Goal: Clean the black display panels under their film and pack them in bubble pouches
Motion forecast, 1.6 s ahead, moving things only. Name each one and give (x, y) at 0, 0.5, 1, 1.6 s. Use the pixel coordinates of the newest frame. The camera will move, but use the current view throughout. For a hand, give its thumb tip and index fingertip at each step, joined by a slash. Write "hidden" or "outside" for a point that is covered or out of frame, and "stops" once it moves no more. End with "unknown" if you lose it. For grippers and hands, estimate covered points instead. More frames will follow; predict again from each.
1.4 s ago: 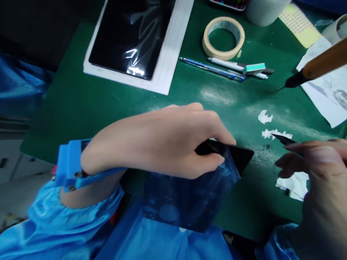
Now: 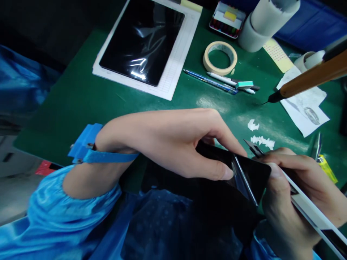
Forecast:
white utility knife: (304, 202) (305, 201) (313, 201) (313, 204)
left hand: (234, 174)/(249, 191) (235, 175)/(251, 186) (232, 168)/(239, 170) (232, 172)/(243, 174)
right hand: (250, 161)/(253, 167) (259, 157)/(254, 166) (258, 156)/(254, 163) (255, 159)/(254, 162)

